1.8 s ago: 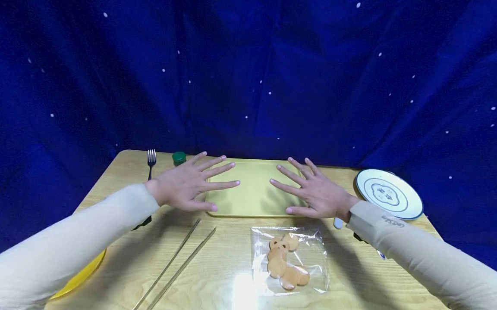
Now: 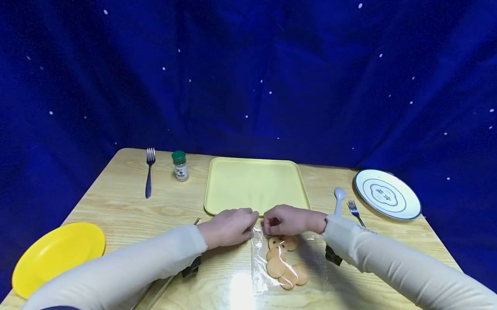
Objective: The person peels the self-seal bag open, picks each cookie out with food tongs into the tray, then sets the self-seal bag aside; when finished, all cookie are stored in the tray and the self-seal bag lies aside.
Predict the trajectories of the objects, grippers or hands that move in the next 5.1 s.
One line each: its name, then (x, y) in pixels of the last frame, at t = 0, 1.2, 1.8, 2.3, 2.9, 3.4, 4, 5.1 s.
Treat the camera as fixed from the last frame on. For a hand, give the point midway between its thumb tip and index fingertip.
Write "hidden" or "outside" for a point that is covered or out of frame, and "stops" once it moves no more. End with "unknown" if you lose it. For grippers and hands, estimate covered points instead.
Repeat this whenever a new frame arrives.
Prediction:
left hand: (252, 228) (259, 231) (256, 232) (261, 231) (259, 231) (258, 230) (253, 233) (249, 239)

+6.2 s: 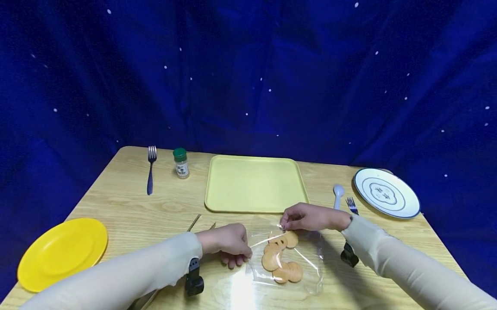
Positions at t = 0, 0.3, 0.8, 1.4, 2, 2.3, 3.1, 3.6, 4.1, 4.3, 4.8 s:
clear self-seal plastic bag: (285, 257) (286, 258) (285, 260) (285, 258) (285, 257) (285, 251) (283, 251) (282, 252) (279, 252) stops
left hand: (246, 255) (244, 260) (246, 265) (235, 256) (253, 252) (257, 239) (255, 238) (255, 238) (255, 239) (255, 238) (252, 235)
right hand: (283, 224) (289, 226) (305, 230) (310, 227) (310, 225) (310, 220) (296, 236) (295, 238) (299, 237) (301, 236) (305, 230)

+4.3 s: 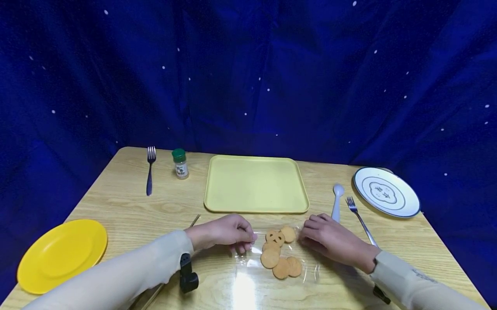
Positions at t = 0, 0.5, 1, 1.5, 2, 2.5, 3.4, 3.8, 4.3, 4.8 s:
metal food tongs: (155, 293) (155, 293) (155, 293) (172, 265) (178, 247) (185, 236) (206, 252) (222, 252) (222, 254) (186, 238)
round plain cookie: (269, 259) (269, 258) (270, 257) (270, 257) (270, 257) (270, 257) (270, 257) (270, 257) (272, 257) (235, 231)
left hand: (254, 238) (252, 235) (208, 233) (186, 251) (196, 226) (198, 236) (218, 253) (230, 253) (226, 257) (194, 242)

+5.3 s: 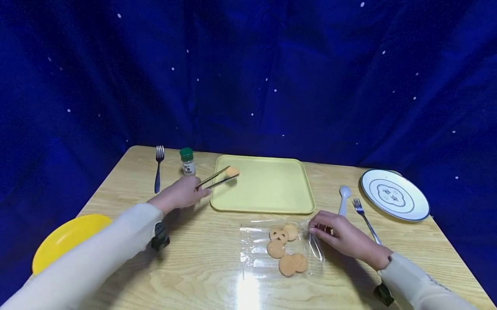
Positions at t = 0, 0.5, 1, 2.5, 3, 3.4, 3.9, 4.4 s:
metal food tongs: (202, 186) (217, 176) (214, 175) (228, 246) (232, 246) (232, 246) (231, 246) (189, 222)
round plain cookie: (276, 249) (276, 249) (276, 249) (276, 249) (276, 248) (276, 248) (276, 249) (234, 220)
left hand: (207, 192) (218, 181) (215, 183) (230, 249) (234, 249) (234, 248) (232, 249) (196, 227)

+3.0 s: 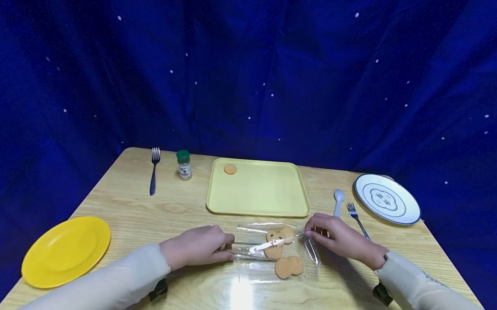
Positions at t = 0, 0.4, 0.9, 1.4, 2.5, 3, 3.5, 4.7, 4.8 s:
metal food tongs: (228, 249) (228, 248) (227, 248) (185, 224) (239, 175) (230, 180) (191, 228) (235, 242) (233, 241)
round plain cookie: (273, 251) (273, 251) (272, 251) (231, 222) (256, 168) stops
left hand: (230, 252) (231, 251) (228, 251) (193, 230) (239, 179) (231, 186) (196, 234) (234, 245) (232, 245)

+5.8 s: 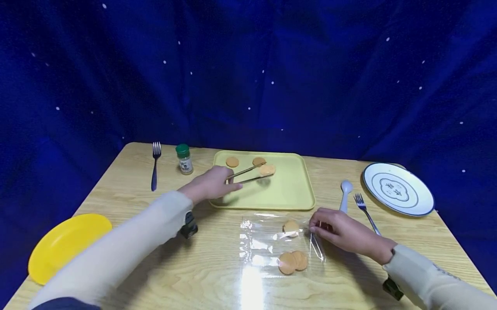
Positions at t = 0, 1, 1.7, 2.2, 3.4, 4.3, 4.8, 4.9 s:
metal food tongs: (236, 178) (263, 171) (194, 229) (230, 236) (243, 232) (211, 233) (199, 206) (207, 202)
round cookie with face cutouts: (267, 170) (284, 164) stops
round patterned cookie: (291, 229) (291, 229) (291, 229) (291, 229) (279, 227) (250, 222) (230, 192) (234, 188)
left hand: (237, 186) (262, 178) (199, 233) (229, 242) (242, 238) (211, 238) (201, 213) (206, 209)

